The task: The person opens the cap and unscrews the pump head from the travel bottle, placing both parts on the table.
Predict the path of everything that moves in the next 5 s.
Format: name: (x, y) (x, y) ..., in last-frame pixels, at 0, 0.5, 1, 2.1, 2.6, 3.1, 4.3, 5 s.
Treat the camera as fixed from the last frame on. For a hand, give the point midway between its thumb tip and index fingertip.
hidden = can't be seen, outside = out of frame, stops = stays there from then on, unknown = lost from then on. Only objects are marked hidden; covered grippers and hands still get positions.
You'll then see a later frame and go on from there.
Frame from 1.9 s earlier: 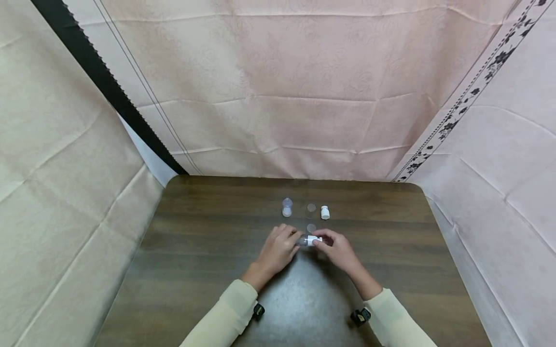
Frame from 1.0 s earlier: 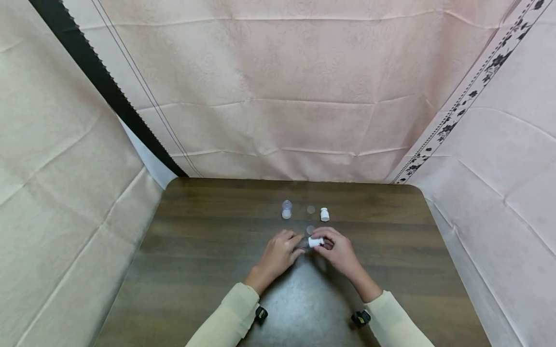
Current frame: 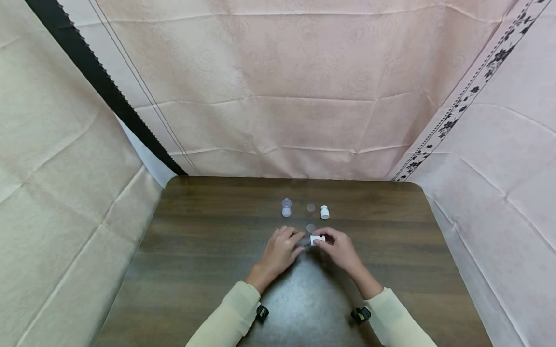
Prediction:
white pump head: (317, 240) (318, 240) (320, 242) (320, 242) (320, 242) (320, 242) (324, 233) (330, 230)
right hand: (311, 238) (311, 240) (313, 240) (316, 238) (315, 241) (317, 237) (320, 234) (327, 230)

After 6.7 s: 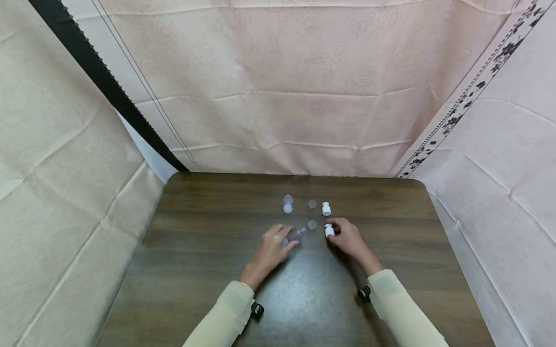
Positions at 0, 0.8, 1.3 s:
clear plastic travel bottle: (293, 235) (284, 222) (286, 221)
left hand: (294, 235) (285, 221) (287, 219)

